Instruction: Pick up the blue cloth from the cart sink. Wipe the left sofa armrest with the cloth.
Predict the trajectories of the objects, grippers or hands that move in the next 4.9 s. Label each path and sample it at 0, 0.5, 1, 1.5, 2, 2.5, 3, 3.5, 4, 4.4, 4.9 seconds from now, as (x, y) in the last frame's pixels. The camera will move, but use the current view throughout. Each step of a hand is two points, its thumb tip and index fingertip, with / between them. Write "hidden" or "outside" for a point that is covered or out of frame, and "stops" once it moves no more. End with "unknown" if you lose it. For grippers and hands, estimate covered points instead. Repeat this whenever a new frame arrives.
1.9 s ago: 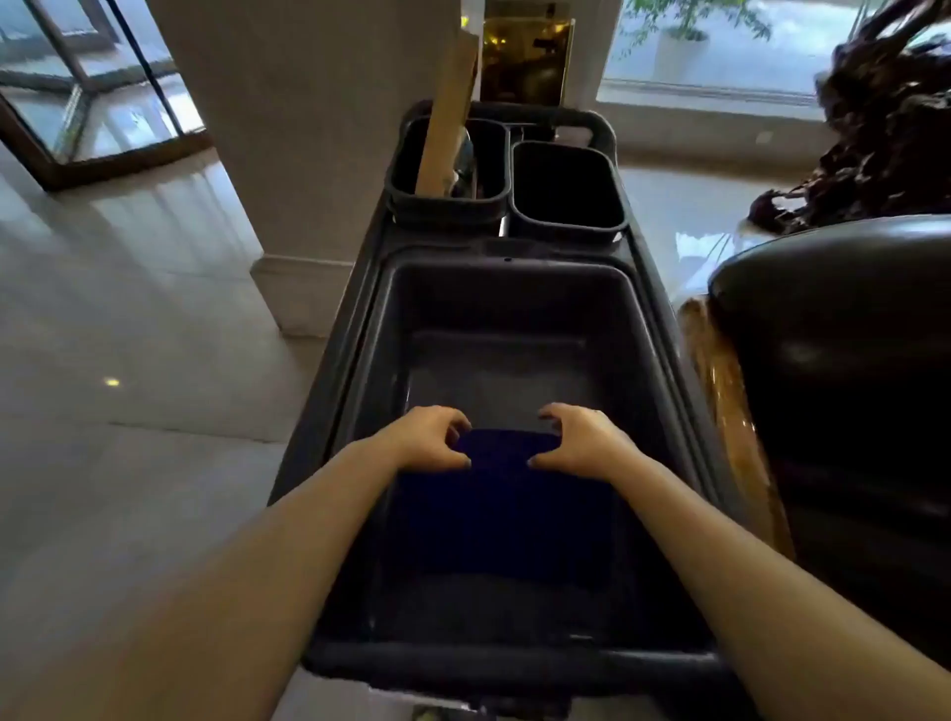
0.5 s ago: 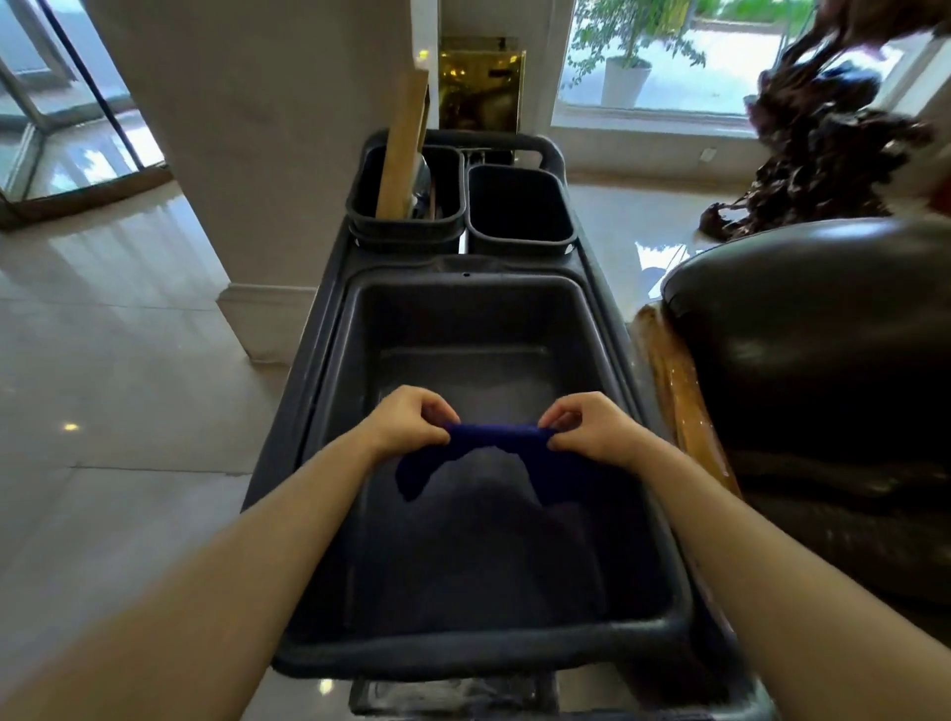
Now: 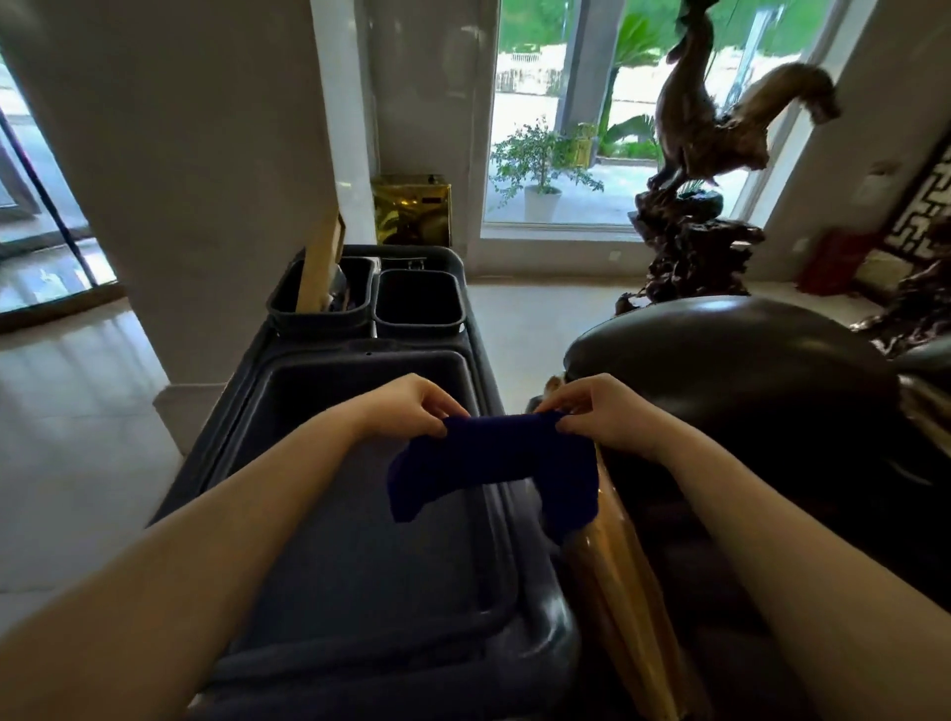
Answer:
blue cloth: (498, 450) (747, 537) (668, 600) (628, 572) (623, 553) (596, 485) (589, 442) (577, 425) (583, 450) (637, 431) (912, 422)
left hand: (437, 433)/(470, 425) (679, 517)/(701, 506) (633, 587)/(647, 582) (598, 540)/(598, 518) (621, 554)/(607, 524) (598, 483)/(586, 464) (584, 450)/(580, 425) (576, 431)/(567, 406) (575, 452)/(576, 434) (620, 424)/(627, 416) (881, 403)/(893, 394)
right hand: (560, 426)/(534, 414) (789, 509)/(774, 499) (699, 587)/(690, 578) (650, 541)/(644, 527) (633, 547)/(645, 521) (599, 480)/(608, 454) (599, 445)/(603, 419) (581, 424)/(582, 403) (594, 445)/(586, 441) (651, 426)/(646, 417) (942, 414)/(938, 403)

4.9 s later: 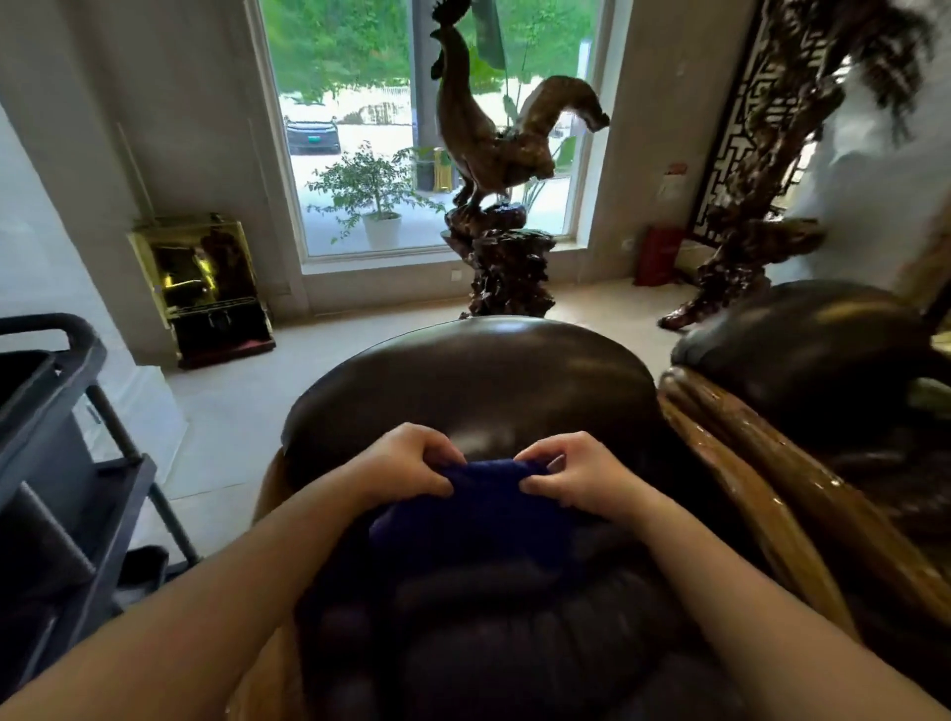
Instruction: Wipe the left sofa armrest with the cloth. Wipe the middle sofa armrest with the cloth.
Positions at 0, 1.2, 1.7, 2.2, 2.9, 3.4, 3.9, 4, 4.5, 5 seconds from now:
blue cloth: (481, 513) (936, 535) (824, 498) (799, 529) (766, 499) (744, 475) (709, 434) (709, 431) (687, 425) (717, 448)
left hand: (447, 490)/(465, 471) (894, 531)/(905, 508) (805, 507)/(809, 489) (765, 518)/(745, 506) (746, 486)/(721, 468) (738, 471)/(718, 453) (700, 429)/(686, 411) (704, 435)/(690, 417) (686, 426)/(668, 403) (711, 445)/(707, 432)
right hand: (521, 491)/(512, 477) outside (825, 489)/(812, 482) (810, 493)/(798, 476) (755, 477)/(756, 452) (740, 460)/(734, 440) (704, 419)/(697, 404) (710, 426)/(704, 408) (688, 420)/(674, 404) (727, 446)/(712, 434)

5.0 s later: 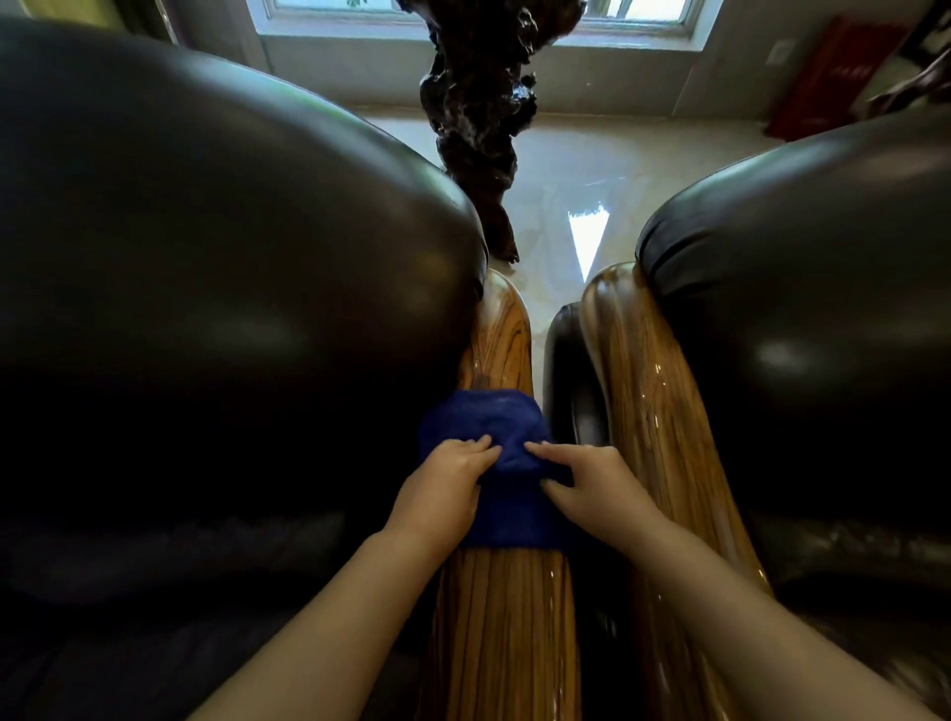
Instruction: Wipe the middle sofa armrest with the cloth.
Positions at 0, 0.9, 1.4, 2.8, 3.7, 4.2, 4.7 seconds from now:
blue cloth: (505, 473) outside outside (741, 614) (684, 426) (672, 399) (791, 469)
left hand: (480, 467)/(503, 430) outside outside (721, 557)/(682, 494) (672, 443)/(674, 391) (657, 407)/(660, 371) (764, 455)/(771, 438)
right hand: (538, 476)/(525, 436) outside outside (751, 540)/(814, 495) (696, 446)/(695, 398) (688, 413)/(685, 375) (824, 456)/(806, 434)

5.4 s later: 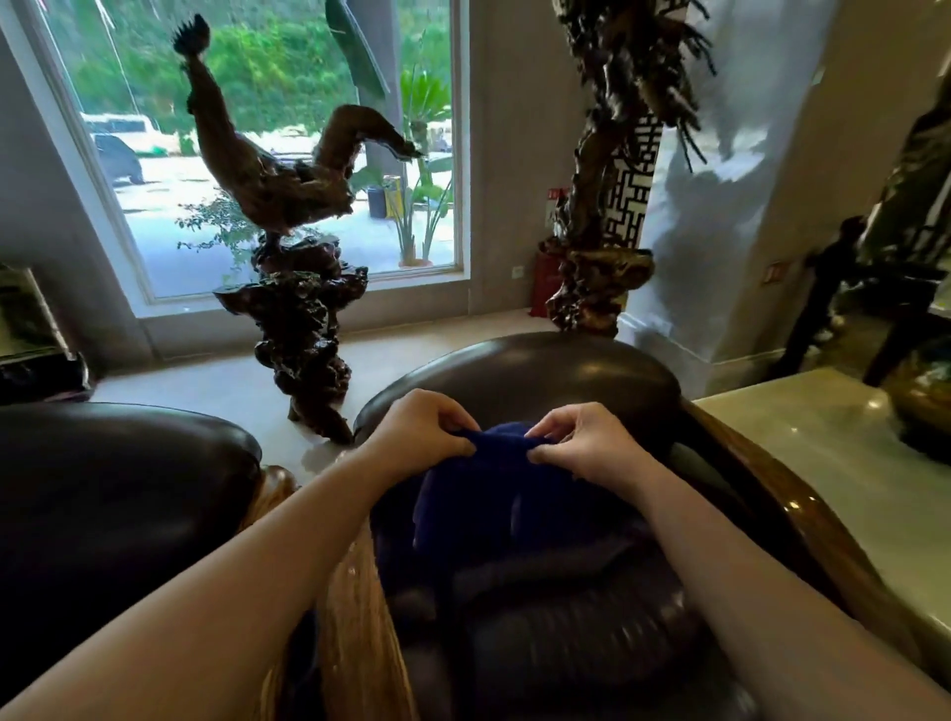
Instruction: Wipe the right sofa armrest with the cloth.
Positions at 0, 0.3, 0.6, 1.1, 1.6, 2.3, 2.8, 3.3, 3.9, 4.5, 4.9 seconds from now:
blue cloth: (490, 491) (758, 512) (916, 550) (902, 417) (893, 388) (833, 497) (828, 515) (792, 494) (777, 468) (751, 440) (711, 422)
left hand: (469, 452)/(482, 440) (711, 474)/(732, 462) (868, 508)/(871, 495) (860, 391)/(865, 384) (859, 369)/(871, 361) (828, 511)/(829, 502) (804, 508)/(779, 493) (766, 485)/(741, 478) (755, 455)/(732, 442) (748, 446)/(735, 426) (707, 415)/(693, 403)
right hand: (526, 461)/(522, 449) (793, 484)/(796, 472) outside/(939, 500) (923, 392)/(930, 388) (907, 364)/(900, 362) (854, 505)/(843, 501) (816, 499)/(824, 479) (782, 475)/(779, 457) (768, 459)/(764, 442) (759, 439)/(752, 423) (714, 416)/(705, 407)

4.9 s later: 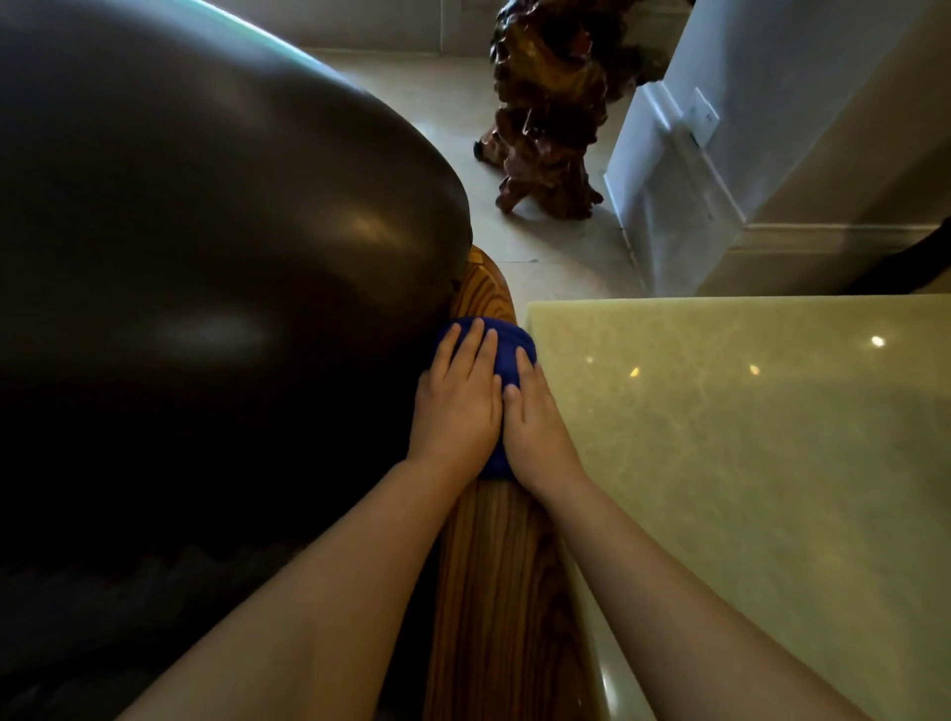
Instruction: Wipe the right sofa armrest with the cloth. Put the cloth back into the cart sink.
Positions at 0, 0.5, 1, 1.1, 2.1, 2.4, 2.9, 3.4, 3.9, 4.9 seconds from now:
blue cloth: (498, 395) (497, 439) (503, 655) outside hidden hidden hidden hidden hidden hidden
left hand: (493, 371)/(484, 322) (488, 433)/(474, 371) (445, 659)/(482, 586) outside/(476, 696) unknown
right hand: (507, 383)/(517, 345) (508, 440)/(510, 379) (560, 644)/(524, 599) (579, 715)/(537, 680) unknown

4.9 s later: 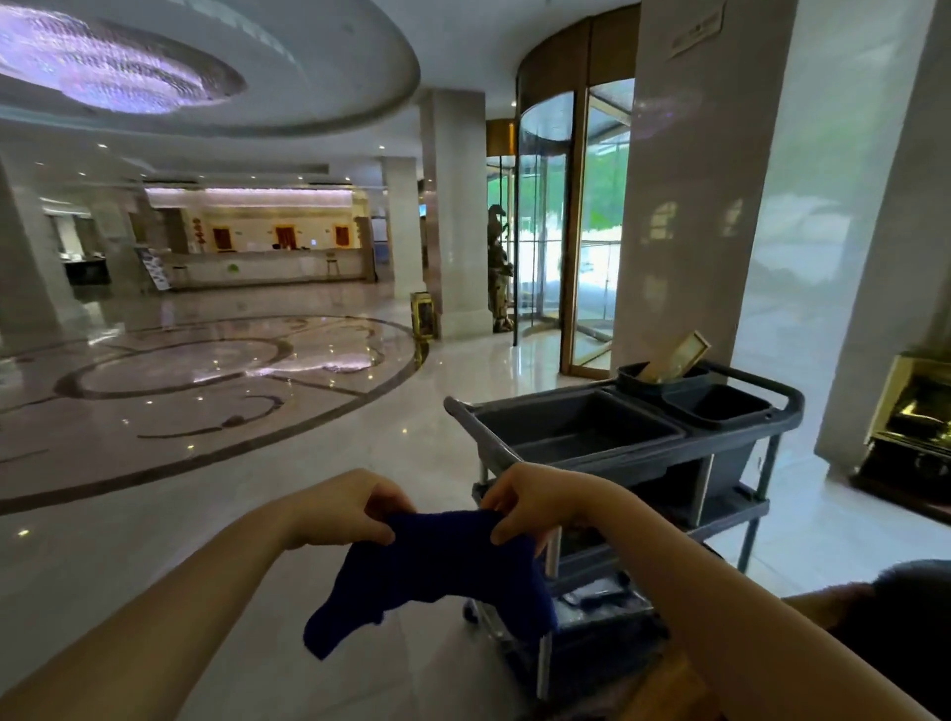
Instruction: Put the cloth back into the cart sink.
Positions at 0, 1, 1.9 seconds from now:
blue cloth: (443, 559) (530, 390) (560, 447)
left hand: (391, 534)/(419, 523) (514, 376)/(527, 378) (554, 434)/(566, 439)
right hand: (493, 533)/(474, 517) (554, 391)/(548, 387) (579, 450)/(579, 452)

